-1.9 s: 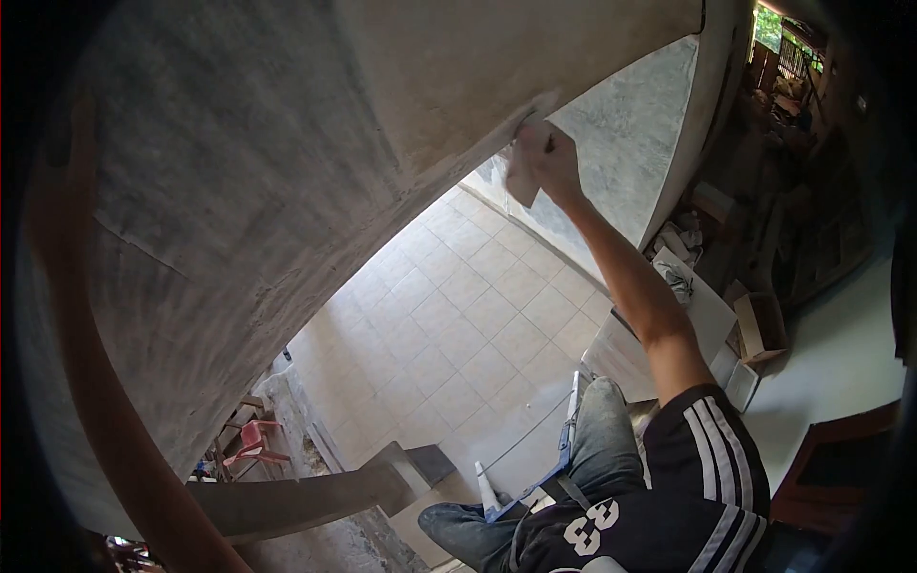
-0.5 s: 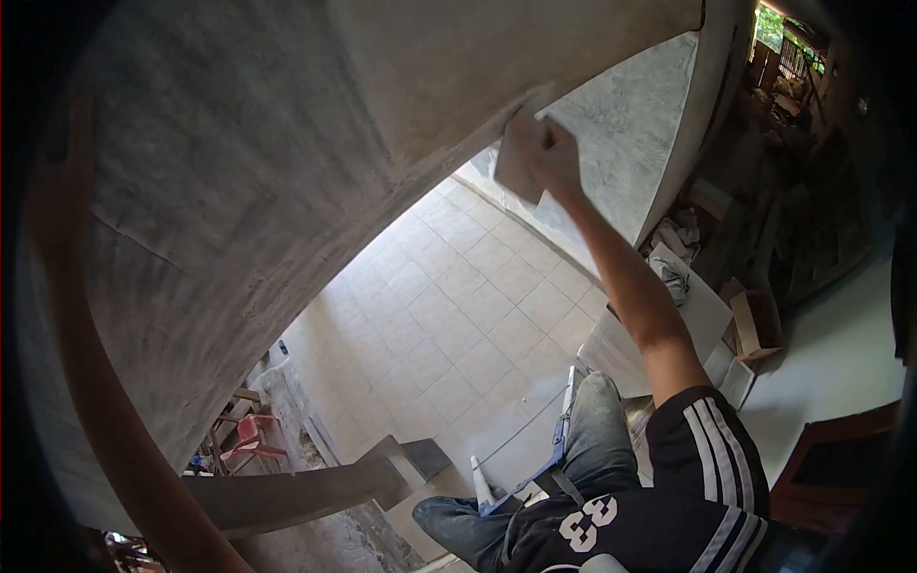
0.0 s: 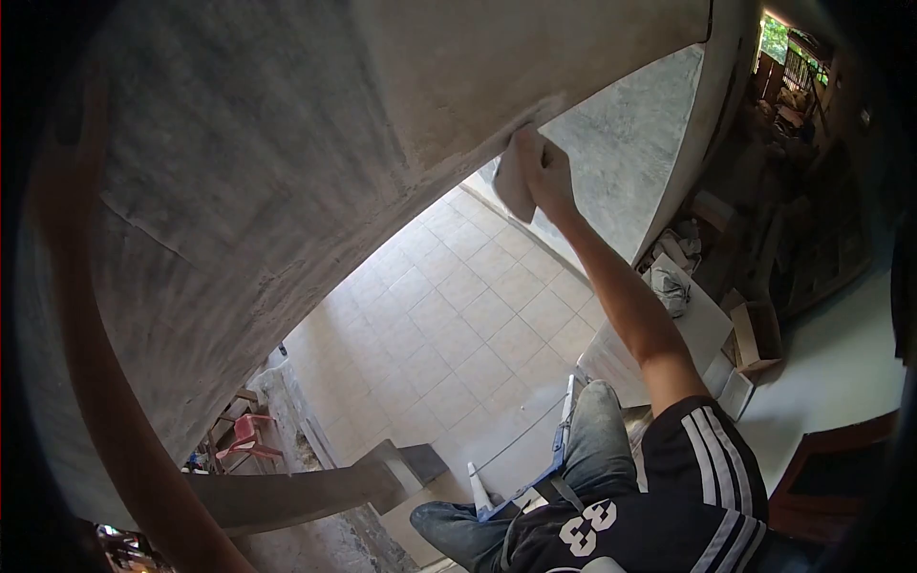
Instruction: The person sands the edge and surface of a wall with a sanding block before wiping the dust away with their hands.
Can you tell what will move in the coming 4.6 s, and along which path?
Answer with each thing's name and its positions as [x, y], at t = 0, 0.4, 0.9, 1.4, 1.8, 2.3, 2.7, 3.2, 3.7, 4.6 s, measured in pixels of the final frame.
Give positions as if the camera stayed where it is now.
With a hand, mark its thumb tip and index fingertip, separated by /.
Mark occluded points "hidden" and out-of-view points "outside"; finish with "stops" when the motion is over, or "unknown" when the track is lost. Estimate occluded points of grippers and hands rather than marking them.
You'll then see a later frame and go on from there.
brown sandpaper sheet: [513, 180] [543, 161] [532, 178] [526, 181] [544, 154] [530, 165] [521, 166] [517, 167] [503, 176] [453, 209]
right hand: [520, 133]/[523, 154] [549, 114]/[539, 135] [526, 129]/[528, 151] [528, 133]/[532, 146] [556, 112]/[547, 134] [537, 122]/[539, 143] [536, 121]/[532, 144] [531, 120]/[518, 147] [514, 133]/[509, 160] [468, 156]/[454, 195]

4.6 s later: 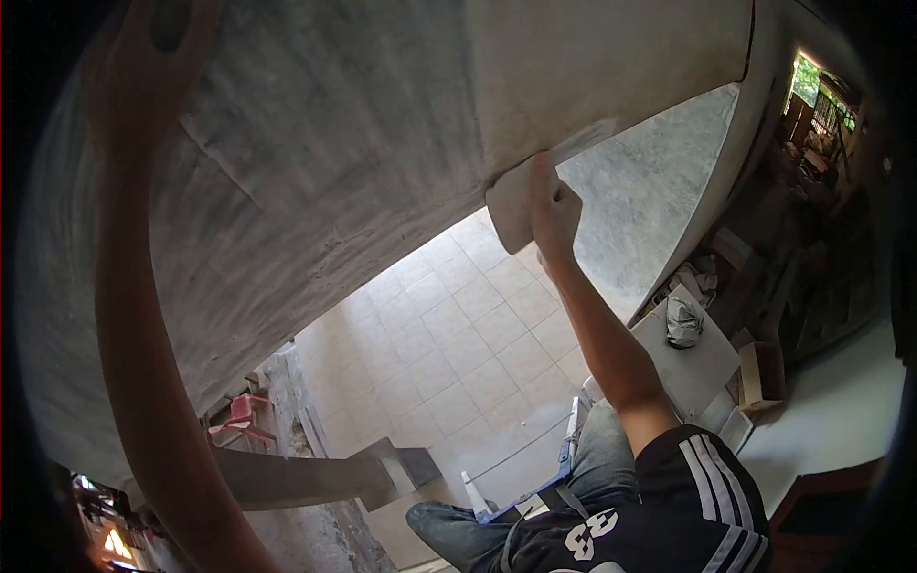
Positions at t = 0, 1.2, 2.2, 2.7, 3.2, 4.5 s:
brown sandpaper sheet: [513, 208] [516, 375] [479, 456] stops
right hand: [534, 161]/[514, 196] [532, 364]/[533, 358] [790, 173]/[779, 116] [638, 66]/[615, 27] [659, 101]/[634, 56] [806, 146]/[770, 77]

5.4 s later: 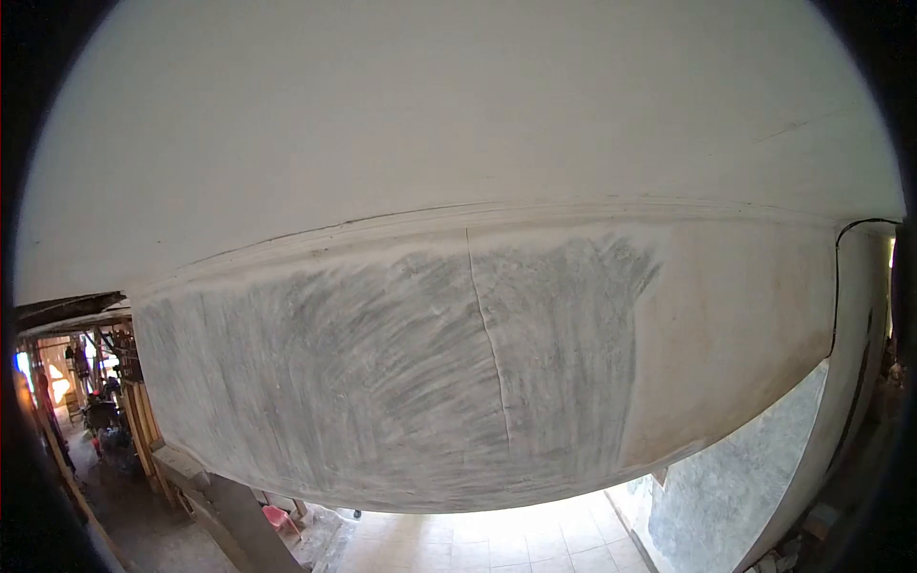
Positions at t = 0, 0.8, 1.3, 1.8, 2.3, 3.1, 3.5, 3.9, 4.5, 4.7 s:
brown sandpaper sheet: hidden hidden hidden outside outside [653, 517] [699, 329] [677, 262] [653, 245] [659, 239]

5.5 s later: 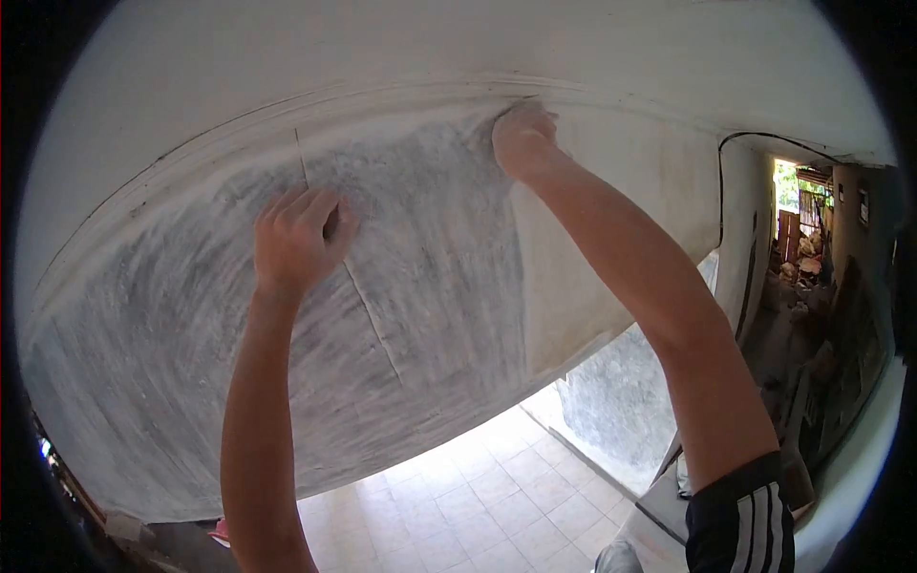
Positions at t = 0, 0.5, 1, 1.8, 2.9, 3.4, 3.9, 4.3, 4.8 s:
brown sandpaper sheet: [526, 116] [543, 127] [533, 143] [516, 134] [516, 142] [506, 126] [484, 128] [518, 149] [510, 146]
left hand: [341, 205]/[332, 216] [341, 211]/[333, 220] [337, 206]/[327, 220] [340, 211]/[330, 227] [337, 219]/[327, 238] [341, 222]/[331, 241] [344, 226]/[332, 242] [341, 226]/[329, 245] [344, 233]/[336, 244]
right hand: [515, 159]/[515, 147] [529, 155]/[534, 133] [533, 162]/[533, 133] [518, 163]/[514, 133] [511, 153]/[513, 124] [508, 169]/[503, 139] [475, 181]/[472, 149] [520, 176]/[512, 139] [514, 175]/[503, 140]

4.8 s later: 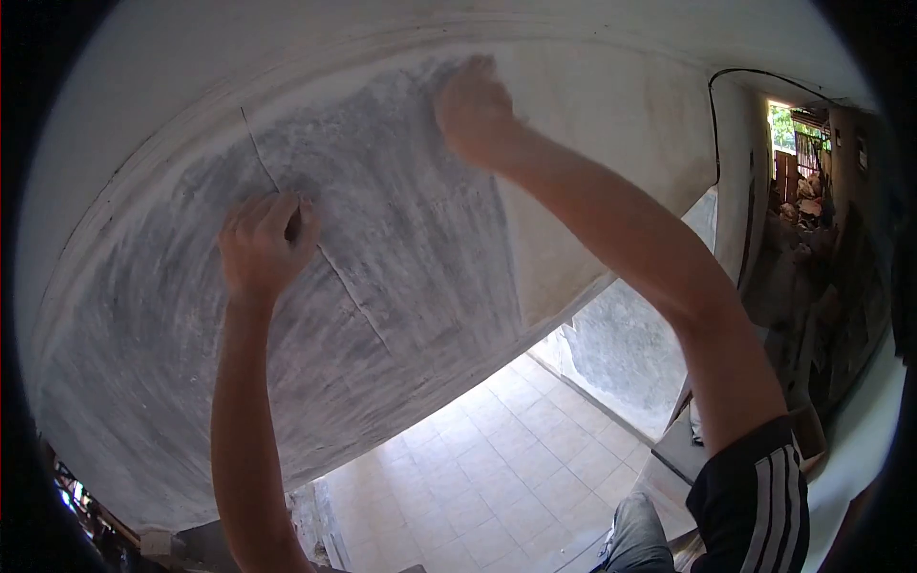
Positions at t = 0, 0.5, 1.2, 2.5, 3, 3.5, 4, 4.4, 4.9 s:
brown sandpaper sheet: [474, 86] [483, 65] [512, 119] [534, 162] [534, 168] [541, 138] [525, 184] [521, 195] [517, 192]
right hand: [482, 115]/[466, 80] [473, 108]/[470, 82] [511, 121]/[500, 88] [511, 167]/[511, 117] [505, 174]/[509, 131] [514, 148]/[521, 104] [500, 188]/[500, 146] [496, 195]/[494, 151] [485, 213]/[495, 167]

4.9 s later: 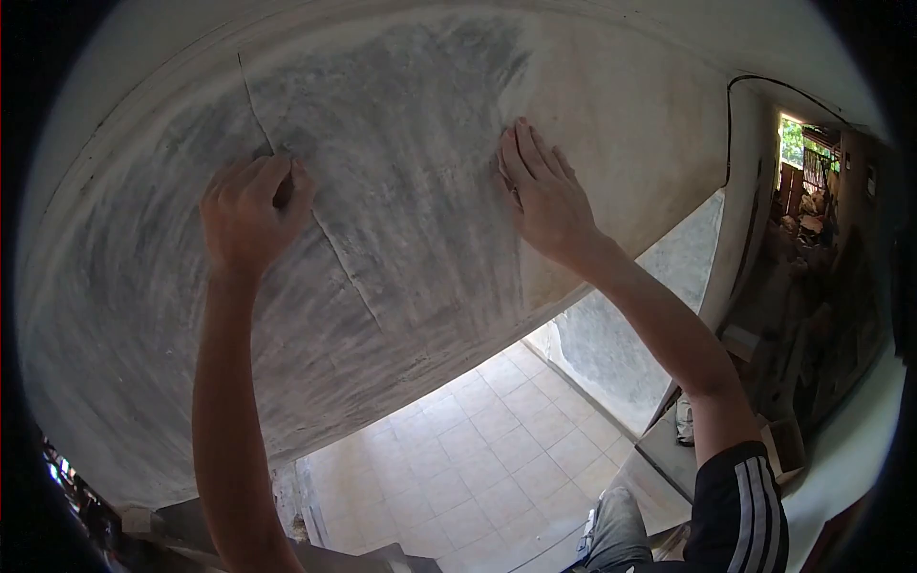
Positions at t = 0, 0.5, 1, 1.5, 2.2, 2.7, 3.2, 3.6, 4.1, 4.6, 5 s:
brown sandpaper sheet: [534, 166] [536, 155] [536, 136] [545, 104] [509, 142] [515, 108] [513, 124] [522, 128] [529, 146] [540, 156] [525, 160]
right hand: [498, 185]/[512, 137] [499, 155]/[513, 118] [501, 145]/[513, 109] [508, 114]/[525, 75] [466, 149]/[497, 102] [474, 109]/[517, 66] [482, 130]/[507, 90] [488, 134]/[507, 95] [497, 153]/[515, 115] [509, 155]/[518, 119] [491, 163]/[500, 121]

